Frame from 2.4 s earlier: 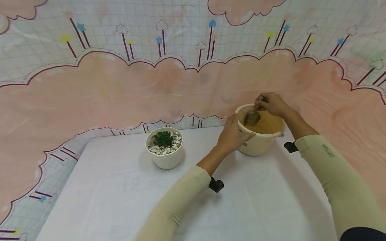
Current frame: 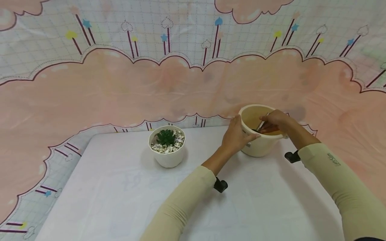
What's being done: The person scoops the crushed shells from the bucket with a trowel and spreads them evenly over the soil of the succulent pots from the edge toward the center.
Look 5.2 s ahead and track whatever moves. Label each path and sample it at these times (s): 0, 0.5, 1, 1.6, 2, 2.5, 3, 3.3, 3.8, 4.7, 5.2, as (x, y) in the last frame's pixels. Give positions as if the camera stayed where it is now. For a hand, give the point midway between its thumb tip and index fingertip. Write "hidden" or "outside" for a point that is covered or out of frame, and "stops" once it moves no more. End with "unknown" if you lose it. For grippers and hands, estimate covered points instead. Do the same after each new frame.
metal scoop trowel: (259, 129) (259, 127) (261, 122) (264, 117) (268, 114) (276, 111) (277, 111) (278, 112) (274, 108) (230, 106) (215, 113)
left hand: (246, 124) (246, 125) (245, 124) (245, 124) (245, 124) (245, 124) (246, 124) (246, 124) (243, 120) (200, 116) (174, 127)
right hand: (255, 121) (258, 118) (265, 112) (271, 109) (276, 108) (284, 108) (286, 108) (287, 109) (282, 105) (238, 102) (223, 107)

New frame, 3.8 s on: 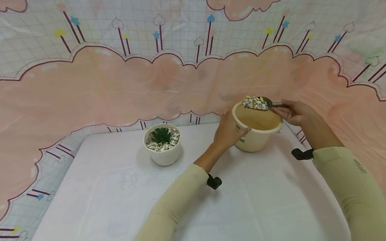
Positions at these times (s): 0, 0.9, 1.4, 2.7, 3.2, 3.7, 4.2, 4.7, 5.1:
metal scoop trowel: (266, 104) (224, 103) (209, 110) (196, 125) (195, 126) (193, 125) (194, 123) stops
left hand: (237, 117) (195, 114) (169, 125) (152, 142) (151, 143) (152, 143) (152, 142) (152, 140) (153, 139)
right hand: (274, 101) (232, 99) (217, 104) (204, 117) (203, 117) (200, 115) (201, 113) stops

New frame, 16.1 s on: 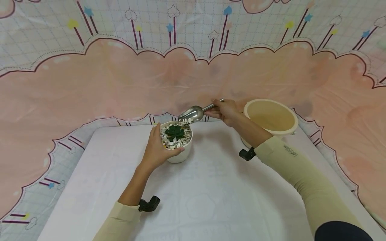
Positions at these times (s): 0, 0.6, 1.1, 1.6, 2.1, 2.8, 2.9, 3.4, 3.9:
metal scoop trowel: (199, 112) (208, 115) (203, 110) (195, 109) (190, 112) (235, 103) (253, 94) (283, 95) (265, 114)
white succulent pot: (176, 141) (176, 141) (176, 140) (176, 139) (177, 143) (178, 149) (178, 149) (180, 144) hidden
right hand: (207, 102) (216, 105) (211, 102) (203, 100) (199, 101) (244, 89) (264, 82) (293, 80) (261, 98)

